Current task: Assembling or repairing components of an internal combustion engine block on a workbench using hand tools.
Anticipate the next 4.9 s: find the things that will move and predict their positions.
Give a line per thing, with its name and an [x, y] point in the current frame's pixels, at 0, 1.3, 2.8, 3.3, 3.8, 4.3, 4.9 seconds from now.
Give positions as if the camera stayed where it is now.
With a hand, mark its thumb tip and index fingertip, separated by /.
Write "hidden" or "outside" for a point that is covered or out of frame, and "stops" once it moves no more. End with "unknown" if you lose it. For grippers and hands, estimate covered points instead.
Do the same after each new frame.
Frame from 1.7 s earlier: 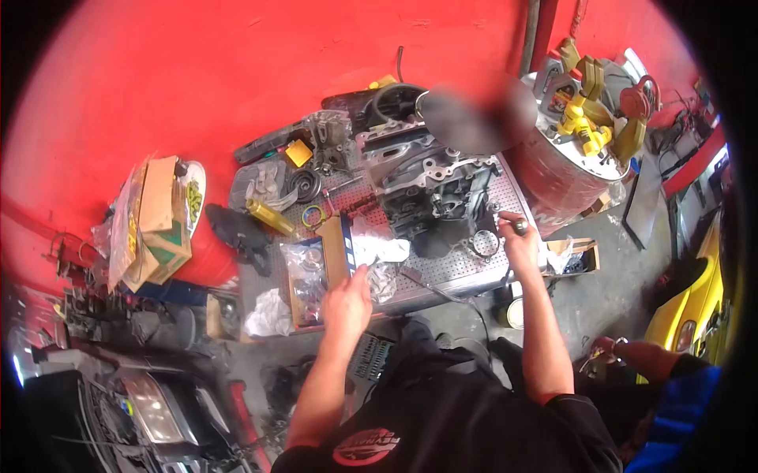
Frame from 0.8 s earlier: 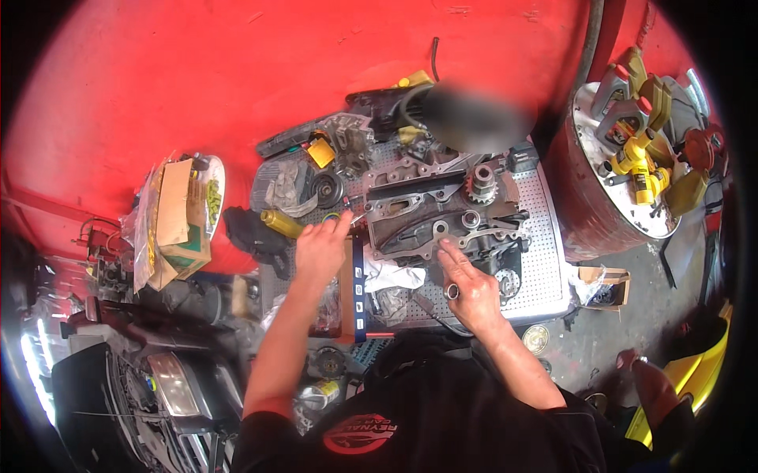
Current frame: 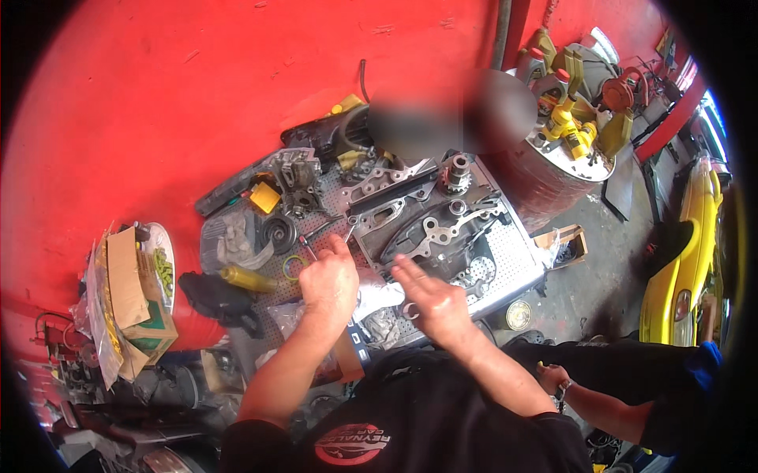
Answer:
long silver combination wrench: [417, 312] [427, 275] [467, 312] [481, 155] [450, 148] [452, 151] [456, 150]
shorter silver combination wrench: [348, 235] [337, 239] [387, 218] [415, 203] [403, 206] [410, 212] [404, 204]
curved black timing chain guide: [405, 231] [405, 231] [446, 247] [437, 253] [428, 259] hidden hidden
left hand: [337, 262]/[329, 237] [326, 255]/[322, 248] [383, 252]/[385, 222] [415, 231]/[406, 215] [386, 230]/[397, 205] [410, 229]/[397, 218] [401, 224]/[397, 206]
right hand: [416, 301]/[399, 270] [394, 291]/[389, 284] [462, 304]/[442, 281] [430, 168]/[435, 142] [416, 185]/[408, 159] [418, 190]/[408, 152] [416, 181]/[417, 149]

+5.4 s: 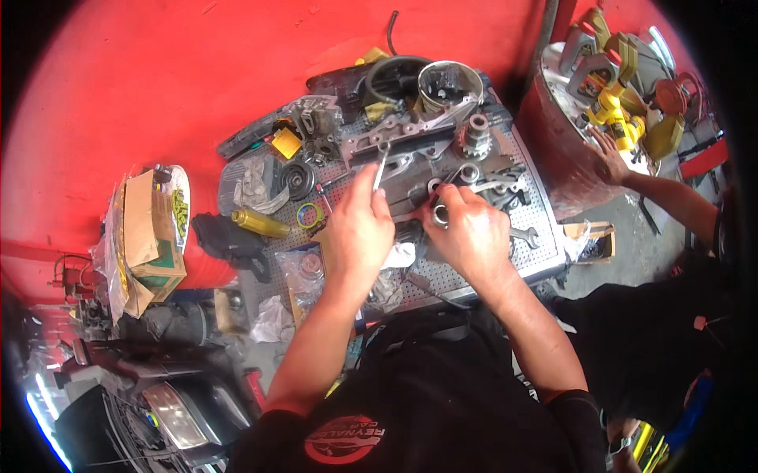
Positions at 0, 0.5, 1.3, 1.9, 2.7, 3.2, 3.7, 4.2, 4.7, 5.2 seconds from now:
long silver combination wrench: [486, 227] [518, 131] [501, 126] [502, 125] [559, 187] [564, 178] [518, 229] [467, 278] [418, 318] [370, 289]
shorter silver combination wrench: [379, 174] [419, 167] [411, 160] [418, 167] [420, 188] stops
curved black timing chain guide: [434, 189] [468, 230] stops
left hand: [382, 191]/[375, 165] [414, 187]/[416, 173] [403, 175]/[395, 170] [409, 192]/[407, 167] [329, 121]/[360, 119] [359, 136]/[387, 132] [362, 154]/[387, 148] [376, 181]/[375, 164] [354, 207]/[327, 184] [374, 330]/[374, 311]
right hand: [438, 214]/[448, 198] [468, 106]/[484, 100] [457, 123]/[457, 112] [456, 120]/[459, 109] [538, 165]/[550, 154] [544, 160]/[548, 150] [544, 154]/[546, 144] [541, 154]/[538, 142] [427, 320]/[409, 298] [356, 254]/[345, 253]

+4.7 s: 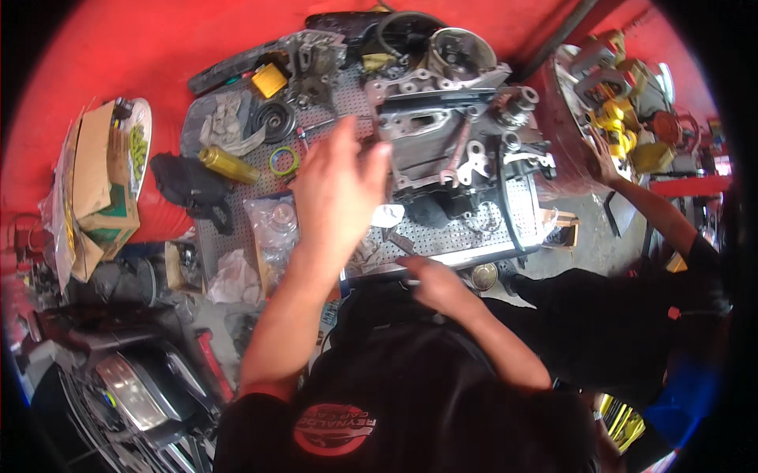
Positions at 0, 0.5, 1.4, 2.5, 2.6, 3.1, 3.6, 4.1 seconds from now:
long silver combination wrench: [410, 281] [380, 246] [402, 304] [447, 246] [439, 250] [338, 338] [369, 282] [441, 249]
left hand: [379, 150]/[350, 118] [378, 294]/[374, 272] [428, 344]/[421, 330] [459, 287]/[432, 249] [455, 289]/[426, 255] [369, 360]/[346, 349] [383, 316]/[365, 295] [452, 295]/[434, 262]
right hand: [419, 285]/[401, 260] [371, 205]/[361, 202] [383, 208]/[367, 195] [369, 211]/[365, 205] [372, 213]/[368, 207] [449, 196]/[441, 156] [446, 175]/[452, 126] [451, 160]/[443, 116]

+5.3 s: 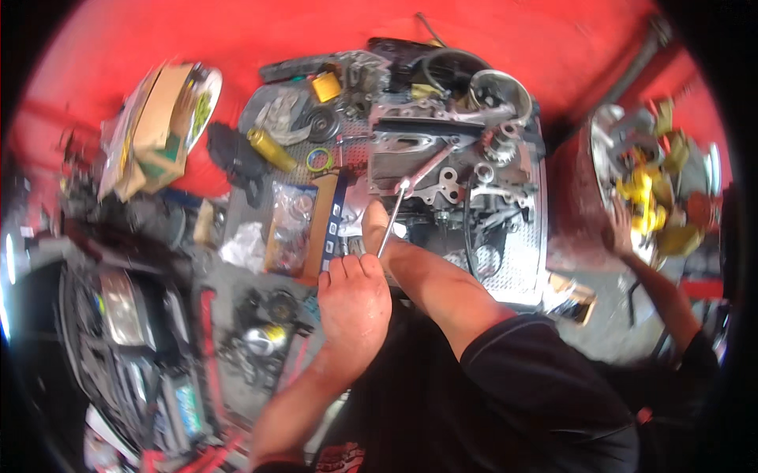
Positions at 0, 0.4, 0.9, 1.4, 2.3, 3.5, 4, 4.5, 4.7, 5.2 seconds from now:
long silver combination wrench: [386, 236] [382, 233] [362, 207] [350, 197] [339, 179] [392, 170] [393, 156] [346, 192] [345, 188] [340, 175]
shorter silver combination wrench: [428, 167] [429, 163] [422, 157] [421, 150] [420, 143] [427, 153] [424, 147] [417, 152] [418, 149] [418, 142]
left hand: [371, 273]/[365, 273] [366, 274]/[364, 254] [331, 241]/[330, 236] [323, 226]/[321, 220] [310, 202]/[308, 195] [406, 175]/[393, 168] [392, 170]/[397, 141] [325, 224]/[315, 221] [326, 213]/[314, 216] [316, 200]/[307, 201]
right hand: [350, 204]/[343, 213] [355, 190]/[352, 199] [364, 186]/[356, 193] [353, 189]/[348, 188] [360, 180]/[349, 181] [352, 200]/[340, 198] [354, 199]/[341, 196] [363, 201]/[350, 196] [357, 195]/[348, 193] [363, 188]/[350, 188]

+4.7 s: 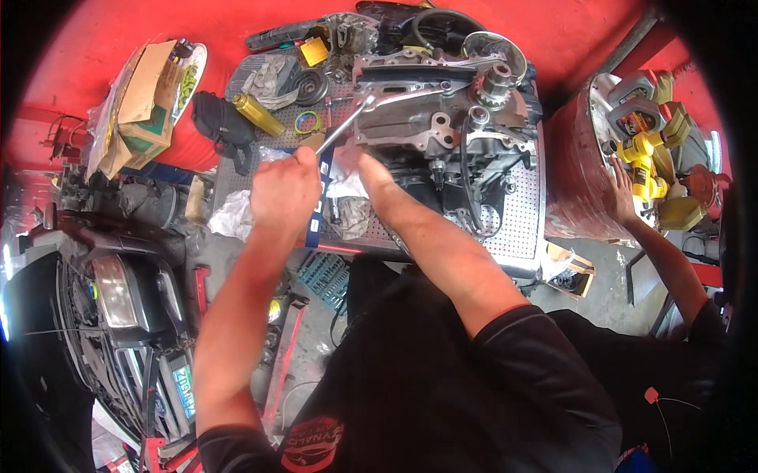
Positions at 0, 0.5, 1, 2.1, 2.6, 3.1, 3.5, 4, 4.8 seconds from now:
long silver combination wrench: [330, 138] [325, 125] [322, 125] [322, 118] [382, 101] [328, 109] [323, 117] [320, 99] hidden
shorter silver combination wrench: [407, 96] [407, 89] [405, 88] [408, 89] [423, 98] [344, 102] [341, 109] [340, 98] hidden
left hand: [311, 165]/[298, 169] [301, 152]/[291, 154] [299, 148]/[289, 148] [301, 139]/[301, 128] [408, 109]/[392, 105] [328, 117]/[314, 114] [320, 121]/[313, 122] [317, 97]/[311, 97] [310, 88]/[313, 79]
right hand: [346, 153]/[337, 153] [352, 147]/[339, 148] [349, 149]/[343, 145] [363, 149]/[350, 146] [370, 154]/[360, 152] [372, 164]/[363, 161] [361, 168]/[356, 168] [358, 187]/[363, 182] [364, 327]/[364, 329]

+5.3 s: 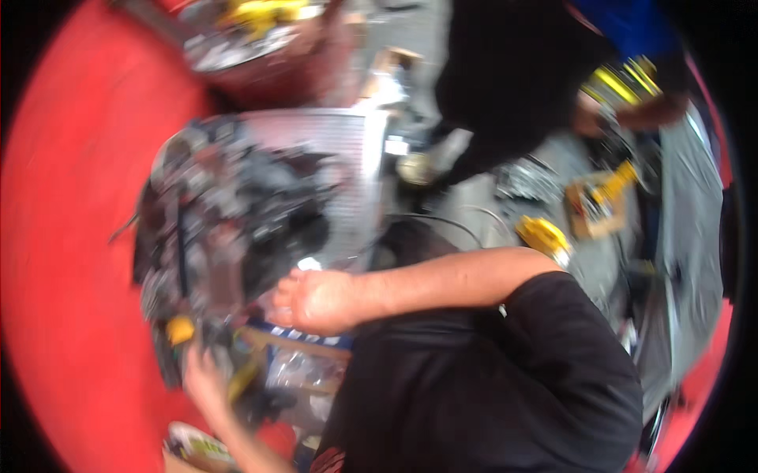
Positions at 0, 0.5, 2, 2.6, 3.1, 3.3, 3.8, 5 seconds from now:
long silver combination wrench: hidden [211, 345] [223, 371] [220, 374] [205, 370] [202, 368] [197, 343] [224, 339]
shorter silver combination wrench: hidden [212, 320] [207, 311] [206, 311] [203, 308] [201, 310] [198, 322] [214, 322]
grey metal engine block: [235, 225] [235, 225] [250, 188] [250, 186] [251, 188] [257, 190] [259, 212] [244, 228]
left hand: [206, 352]/[195, 342] [217, 348]/[206, 331] [235, 389]/[234, 392] [231, 397]/[230, 398] [220, 395]/[215, 394] [209, 392]/[200, 382] [204, 340]/[196, 351] [233, 344]/[212, 347]
right hand: [306, 320]/[286, 308] [241, 315]/[208, 300] [287, 270]/[275, 273] [296, 268]/[273, 270] [298, 268]/[276, 270] [290, 267]/[269, 271] [297, 274]/[280, 280] [280, 277]/[272, 294]

